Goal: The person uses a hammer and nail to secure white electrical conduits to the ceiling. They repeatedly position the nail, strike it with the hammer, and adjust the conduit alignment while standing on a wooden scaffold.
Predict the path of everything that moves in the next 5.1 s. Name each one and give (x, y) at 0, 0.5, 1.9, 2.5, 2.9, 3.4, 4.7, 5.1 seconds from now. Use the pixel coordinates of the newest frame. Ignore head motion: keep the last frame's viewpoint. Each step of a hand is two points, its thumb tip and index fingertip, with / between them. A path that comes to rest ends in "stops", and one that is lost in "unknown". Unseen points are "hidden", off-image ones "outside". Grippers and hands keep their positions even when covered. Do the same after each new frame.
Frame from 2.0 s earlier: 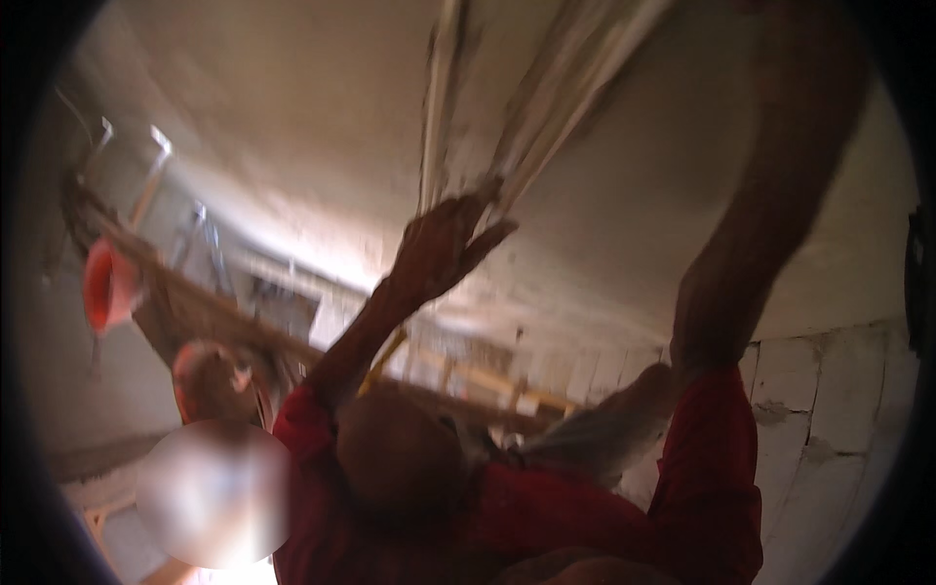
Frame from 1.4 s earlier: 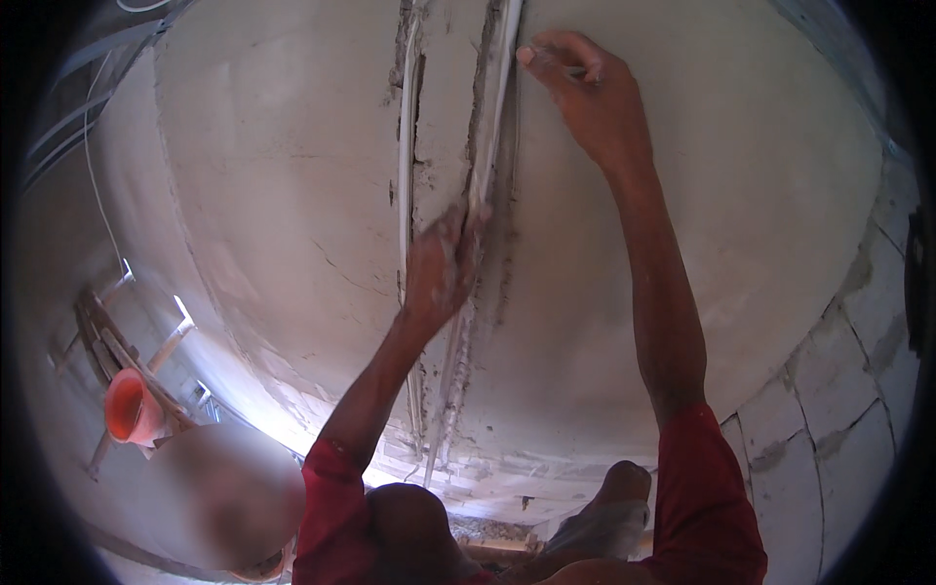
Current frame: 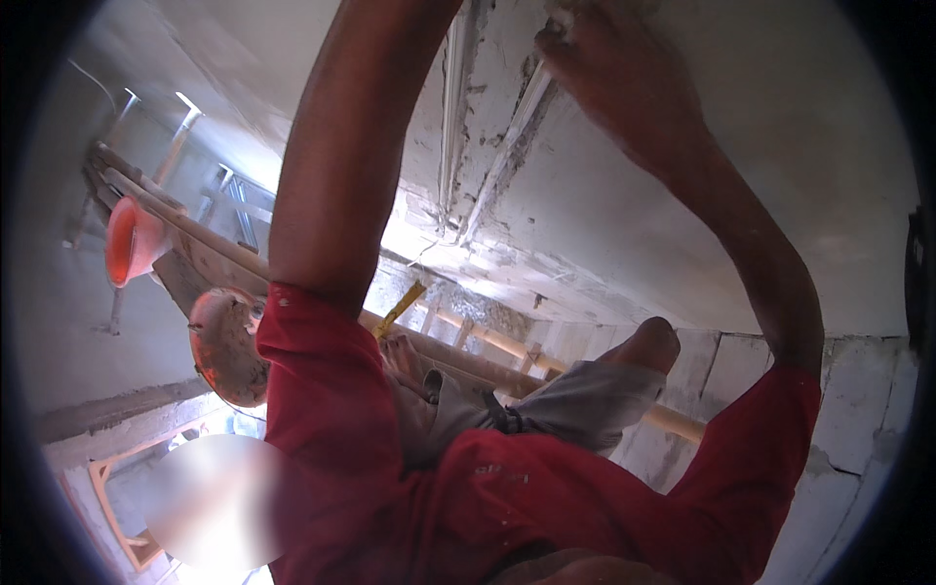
white electrical conduit: (452, 110) (452, 110) outside outside hidden hidden (455, 155) (450, 160)
left hand: outside outside outside outside outside outside (585, 12)/outside (581, 15)/outside

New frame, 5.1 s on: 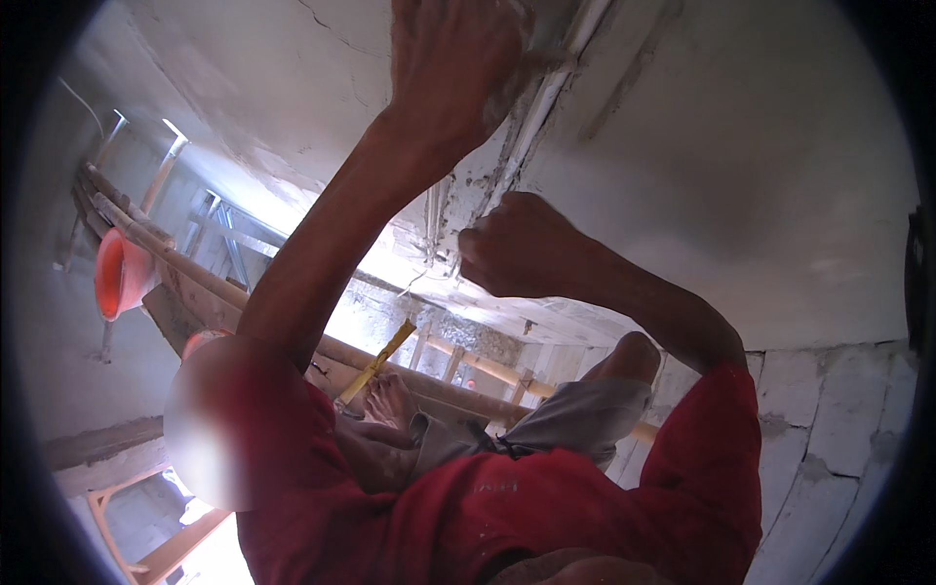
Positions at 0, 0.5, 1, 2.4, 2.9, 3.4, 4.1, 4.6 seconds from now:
white electrical conduit: (433, 216) (434, 213) outside outside outside (437, 162) stops
left hand: (567, 56)/outside (548, 42)/outside outside outside unknown
right hand: (470, 260)/(496, 254) (473, 207)/(492, 199) (597, 235)/(597, 200) unknown

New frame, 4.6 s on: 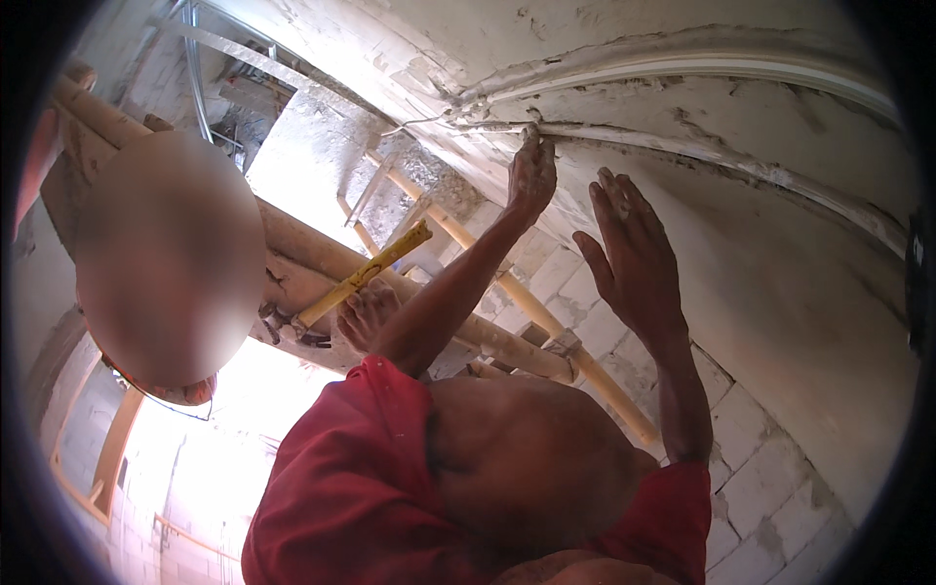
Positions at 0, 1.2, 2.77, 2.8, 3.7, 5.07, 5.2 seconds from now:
claw hammer with yellow handle: (345, 288) (345, 288) (345, 288) (345, 288) (451, 322) (696, 351) (696, 346)
left hand: (551, 144)/(537, 131) (511, 133)/(498, 123) (493, 140)/(469, 96) (524, 121)/(500, 74) (623, 62)/(602, 35) (651, 103)/(584, 99) (634, 87)/(575, 94)
right hand: (588, 237)/(603, 190) (566, 279)/(574, 241) (380, 281)/(380, 267) (376, 280)/(378, 269) (495, 317)/(517, 306) (666, 367)/(657, 371) (666, 365)/(656, 369)

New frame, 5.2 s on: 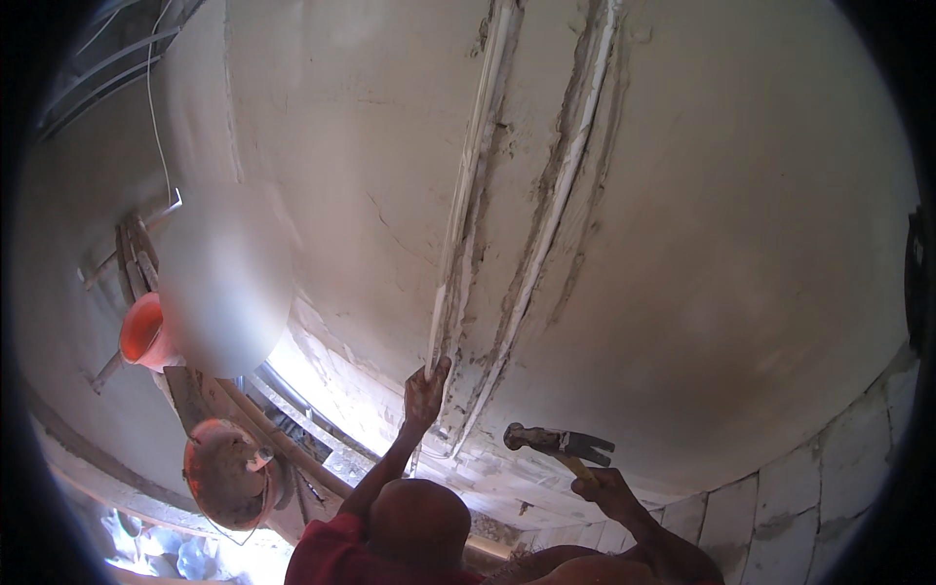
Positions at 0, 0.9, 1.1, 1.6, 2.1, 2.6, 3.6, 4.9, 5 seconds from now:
claw hammer with yellow handle: (567, 455) (592, 468) (583, 448) (596, 446) (607, 435) (579, 453) (622, 425) (650, 363) (668, 325)
long metal nail used as a chisel: (300, 497) (300, 497) (300, 497) (300, 497) (300, 497) (313, 502) (498, 157) (502, 213) (497, 199)
white electrical conduit: (458, 212) (409, 343) (416, 331) (454, 175) stops
left hand: (447, 364)/(442, 381) (424, 349)/(406, 343) (432, 363)/(417, 349) (428, 393)/(400, 358) (314, 542)/(305, 539) (336, 528)/(330, 525) (539, 187)/(555, 193) (488, 191)/(506, 214) (480, 189)/(500, 210)
right hand: (571, 484)/(581, 498) (590, 495)/(588, 491) (585, 480)/(588, 490) (595, 476)/(600, 487) (589, 480)/(597, 485) (576, 483)/(584, 492) (616, 469)/(610, 480) (608, 390)/(602, 388) (620, 362)/(611, 359)

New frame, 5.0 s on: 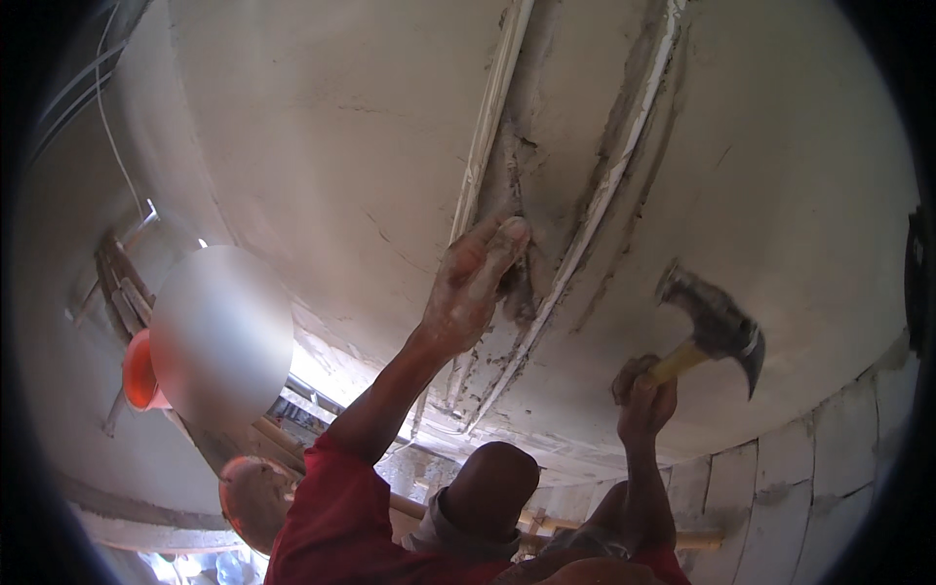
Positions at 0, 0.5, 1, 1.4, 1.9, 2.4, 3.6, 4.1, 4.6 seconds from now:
claw hammer with yellow handle: (693, 348) (705, 312) (695, 341) (544, 412) (510, 410) (505, 509) (522, 423) (589, 409) (777, 353)
long metal nail used as a chisel: (518, 216) (482, 209) (491, 269) (480, 269) (467, 280) (461, 281) (466, 216) (472, 385) (588, 207)
white electrical conduit: (474, 168) (474, 168) (474, 168) (474, 168) (474, 168) (474, 168) (478, 223) (467, 269) (467, 269)
left hand: (511, 224)/(530, 241) (489, 213)/(498, 221) (489, 264)/(508, 267) (471, 234)/(490, 260) (482, 236)/(499, 260) (476, 233)/(495, 252) (480, 215)/(469, 210) (474, 331)/(495, 328) (559, 216)/(592, 212)
right hand: (646, 377)/(635, 369) (657, 347)/(646, 339) (661, 383)/(653, 380) (583, 411)/(590, 396) (581, 392)/(593, 377) (572, 432)/(574, 409) (584, 421)/(598, 413) (609, 437)/(615, 421) (726, 410)/(698, 393)

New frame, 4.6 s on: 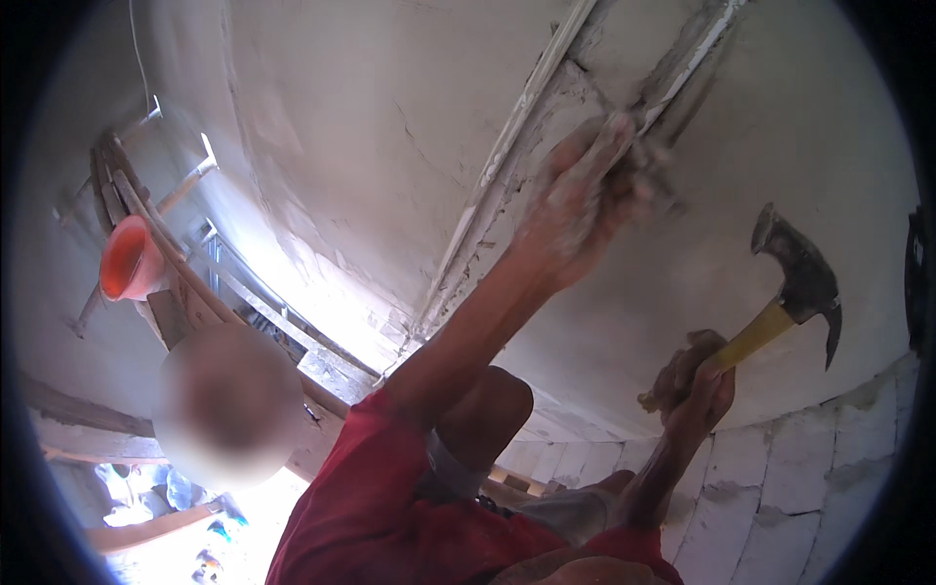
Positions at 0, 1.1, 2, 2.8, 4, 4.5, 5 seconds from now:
claw hammer with yellow handle: (771, 319) (862, 238) (866, 283) (790, 268) (772, 392) (848, 300) (799, 285)
long metal nail used as a chisel: (626, 135) (649, 65) (640, 47) hidden (507, 242) (517, 30) (484, 134)
white electrical conduit: (497, 158) (497, 158) (497, 158) (497, 158) (494, 172) (540, 145) (536, 123)
left hand: (611, 120)/(636, 129) (603, 49)/(641, 59) (602, 46)/(628, 52) (652, 39)/(674, 43) (514, 199)/(531, 215) (517, 59)/(506, 61) (591, 2)/outside
right hand: (719, 359)/(691, 342) (820, 297)/(794, 251) (842, 294)/(822, 233) (819, 174)/(832, 133) (863, 321)/(843, 305) (816, 335)/(786, 343) (772, 328)/(751, 336)

